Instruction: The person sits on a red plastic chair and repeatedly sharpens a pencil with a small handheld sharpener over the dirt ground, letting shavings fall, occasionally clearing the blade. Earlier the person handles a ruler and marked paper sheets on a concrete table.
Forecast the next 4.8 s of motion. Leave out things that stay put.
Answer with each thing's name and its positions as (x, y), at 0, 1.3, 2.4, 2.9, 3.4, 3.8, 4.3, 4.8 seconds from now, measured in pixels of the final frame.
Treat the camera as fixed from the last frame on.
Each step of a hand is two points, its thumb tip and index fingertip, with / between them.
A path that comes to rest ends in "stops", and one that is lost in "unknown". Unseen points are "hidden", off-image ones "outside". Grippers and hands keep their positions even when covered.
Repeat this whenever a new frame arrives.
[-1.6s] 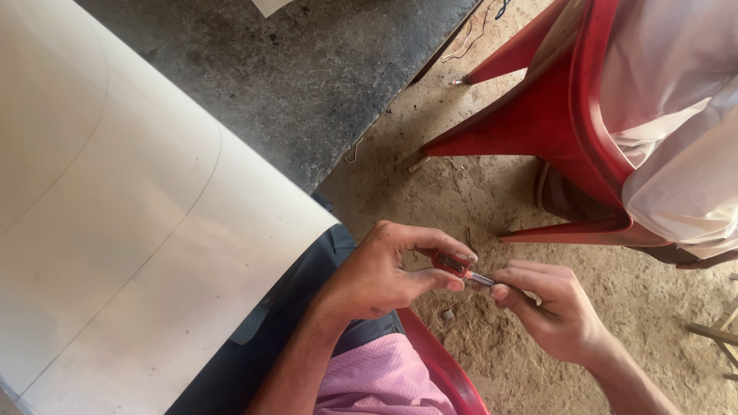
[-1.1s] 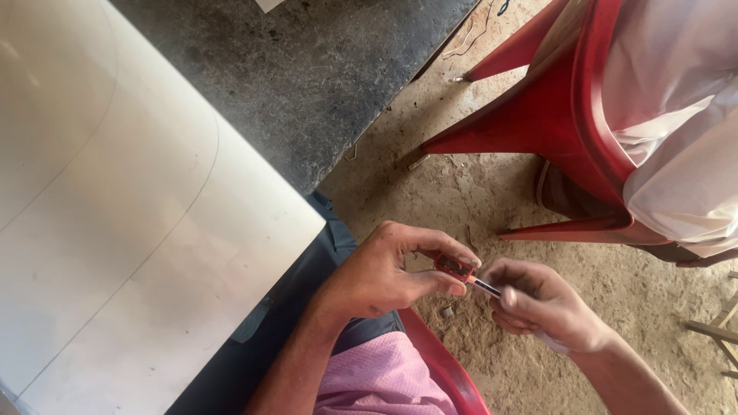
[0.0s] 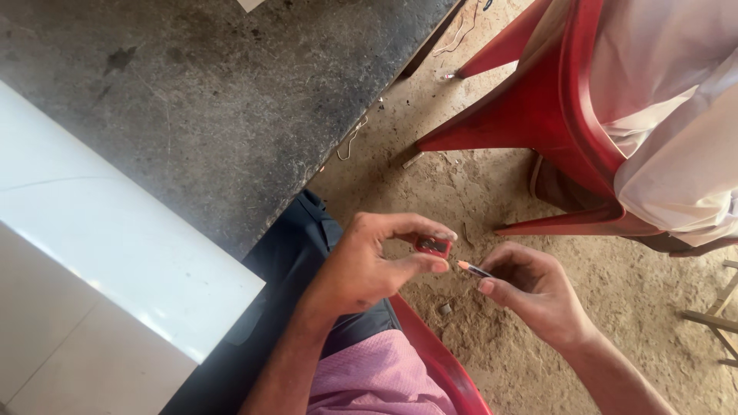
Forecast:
small red pencil sharpener: (432, 246) (440, 260) hidden (451, 240) (464, 255) (464, 262) (458, 260) (452, 264)
black and silver striped pencil: (503, 285) (499, 298) (492, 261) (495, 266) (510, 279) (510, 286) (508, 284) (504, 287)
left hand: (442, 267)/(450, 239) (449, 284)/(460, 253) (406, 249)/(412, 238) (461, 257)/(457, 226) (474, 275)/(474, 242) (474, 285)/(474, 252) (466, 283)/(467, 251) (459, 287)/(461, 254)
right hand: (485, 287)/(483, 278) (490, 274)/(476, 297) (484, 264)/(489, 254) (488, 271)/(485, 258) (496, 279)/(486, 276) (498, 281)/(483, 283) (497, 283)/(486, 282) (493, 283)/(482, 287)

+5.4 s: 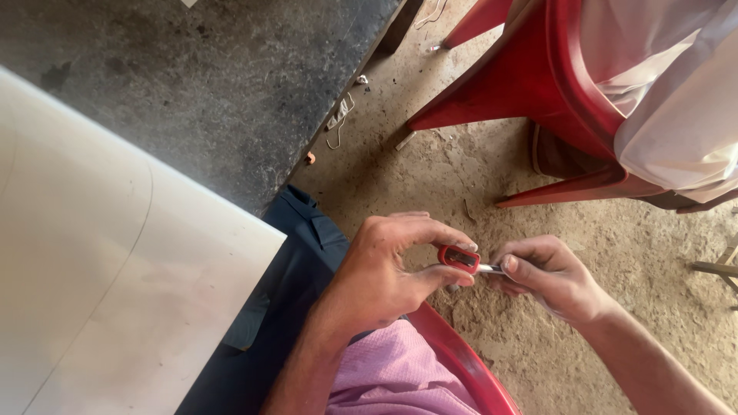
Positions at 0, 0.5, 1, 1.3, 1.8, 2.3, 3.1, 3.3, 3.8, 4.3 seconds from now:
small red pencil sharpener: (459, 259) (444, 248) (445, 253) (448, 257) (413, 227) (434, 245) (430, 258) (425, 246) (430, 242) (424, 235)
black and silver striped pencil: (515, 276) (503, 266) (503, 271) (507, 276) (504, 256) (490, 256) (483, 272) (473, 252) (475, 254) (471, 249)
left hand: (469, 284)/(469, 248) (458, 270)/(457, 236) (456, 275)/(453, 242) (460, 279)/(458, 247) (428, 245)/(422, 215) (445, 261)/(440, 227) (439, 270)/(441, 245) (440, 253)/(440, 233) (443, 255)/(439, 236) (440, 248)/(435, 233)
right hand: (508, 263)/(494, 282) (496, 273)/(488, 267) (496, 266)/(484, 273) (501, 261)/(488, 282) (497, 262)/(493, 254) (479, 268)/(484, 251) (462, 275)/(457, 263) (464, 259)/(462, 250) (469, 263)/(475, 248) (463, 258)/(469, 242)

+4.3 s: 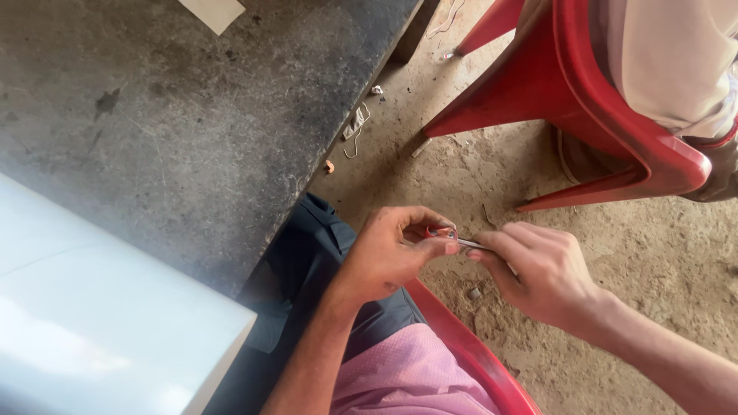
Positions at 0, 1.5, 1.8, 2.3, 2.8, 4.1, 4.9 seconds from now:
small red pencil sharpener: (441, 235) (429, 244) (425, 252) (423, 262) (392, 213) (424, 247) (419, 256)
black and silver striped pencil: (488, 248) (475, 251) (472, 259) (471, 272) (488, 260) (481, 252) (480, 258)
left hand: (457, 247)/(452, 233) (445, 250)/(436, 244) (435, 260)/(429, 244) (431, 270)/(435, 249) (394, 217)/(392, 214) (433, 267)/(435, 235) (427, 273)/(431, 247)
right hand: (480, 257)/(486, 241) (467, 262)/(470, 245) (456, 265)/(453, 267) (450, 256)/(465, 284) (476, 259)/(480, 270) (470, 263)/(475, 252) (469, 270)/(470, 255)

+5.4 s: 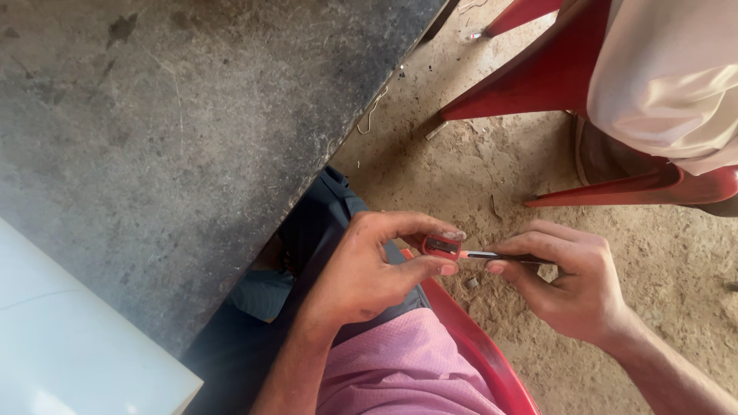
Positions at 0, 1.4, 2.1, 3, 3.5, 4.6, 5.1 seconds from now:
small red pencil sharpener: (442, 249) (445, 262) (439, 243) (458, 229) (465, 231) (460, 234) (466, 244)
black and silver striped pencil: (503, 257) (508, 272) (513, 252) (525, 247) (530, 249) (524, 262) (528, 264)
left hand: (448, 268)/(457, 237) (449, 281)/(462, 252) (450, 263)/(454, 230) (479, 245)/(471, 211) (485, 252)/(479, 215) (475, 253)/(472, 215) (485, 266)/(483, 228)
right hand: (495, 267)/(495, 249) (498, 280)/(491, 276) (496, 260)/(503, 245) (511, 254)/(509, 246) (515, 256)/(518, 249) (522, 255)/(503, 266) (512, 275)/(507, 266)

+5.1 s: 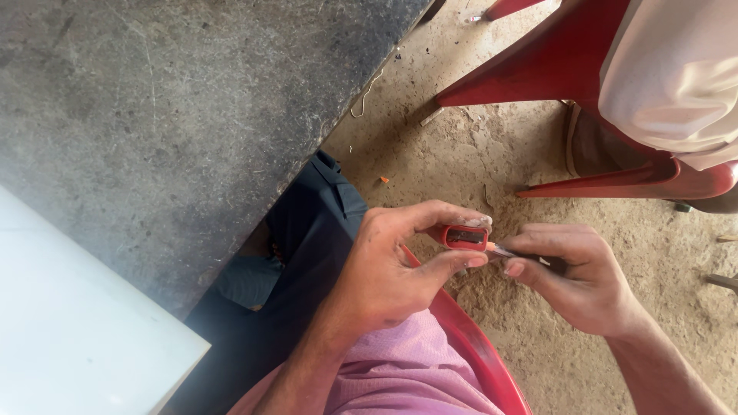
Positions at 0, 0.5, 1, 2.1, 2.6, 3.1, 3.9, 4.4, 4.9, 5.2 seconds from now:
small red pencil sharpener: (465, 237) (466, 243) (471, 257) (470, 262) (469, 267) (475, 272) (468, 269) (468, 272) (472, 275) (472, 276)
black and silver striped pencil: (525, 258) (527, 266) (530, 278) (532, 279) (531, 281) (536, 287) (529, 277) (529, 286) (532, 292) (534, 294)
left hand: (484, 262)/(483, 221) (482, 268)/(485, 228) (483, 282)/(489, 244) (484, 286)/(489, 248) (481, 293)/(490, 254) (489, 297)/(497, 261) (480, 294)/(490, 254) (480, 300)/(488, 259) (482, 300)/(494, 264) (485, 302)/(500, 264)
right hand: (508, 269)/(503, 259) (520, 268)/(503, 271) (520, 289)/(509, 279) (523, 279)/(505, 279) (523, 278)/(505, 290) (536, 298)/(513, 293) (516, 296)/(507, 282) (524, 285)/(504, 290) (529, 284)/(506, 304) (532, 282)/(511, 309)

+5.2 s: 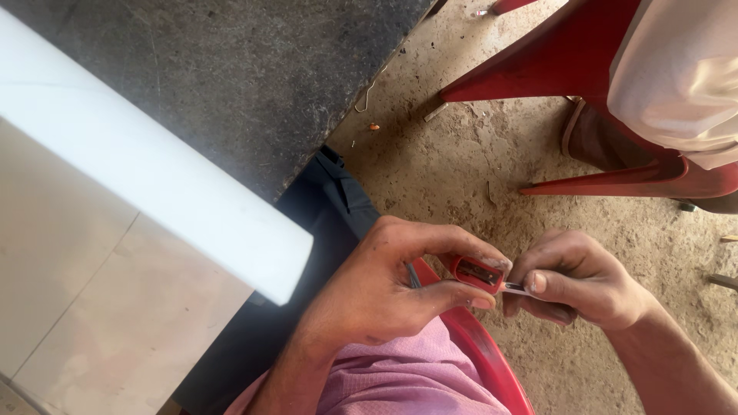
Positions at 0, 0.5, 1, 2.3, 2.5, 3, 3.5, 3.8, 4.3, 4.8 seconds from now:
small red pencil sharpener: (477, 274) (419, 193) (451, 204) (464, 227) (460, 234) (463, 245) (461, 242) (462, 246) (479, 259) (480, 261)
black and silver striped pencil: (539, 294) (528, 274) (511, 233) (517, 246) (515, 250) (516, 264) (516, 258) (517, 265) (537, 278) (538, 280)
left hand: (490, 301)/(505, 263) (446, 210)/(445, 200) (461, 218)/(463, 189) (474, 248)/(480, 214) (468, 252)/(477, 219) (471, 269)/(477, 233) (464, 264)/(474, 229) (465, 270)/(475, 236) (479, 281)/(500, 250) (482, 282)/(508, 252)
right hand: (536, 282)/(515, 308) (504, 253)/(495, 279) (498, 234)/(498, 218) (505, 245)/(495, 241) (505, 250)/(493, 251) (508, 257)/(493, 274) (503, 258)/(492, 263) (507, 258)/(494, 276) (532, 263)/(516, 289) (530, 265)/(517, 292)

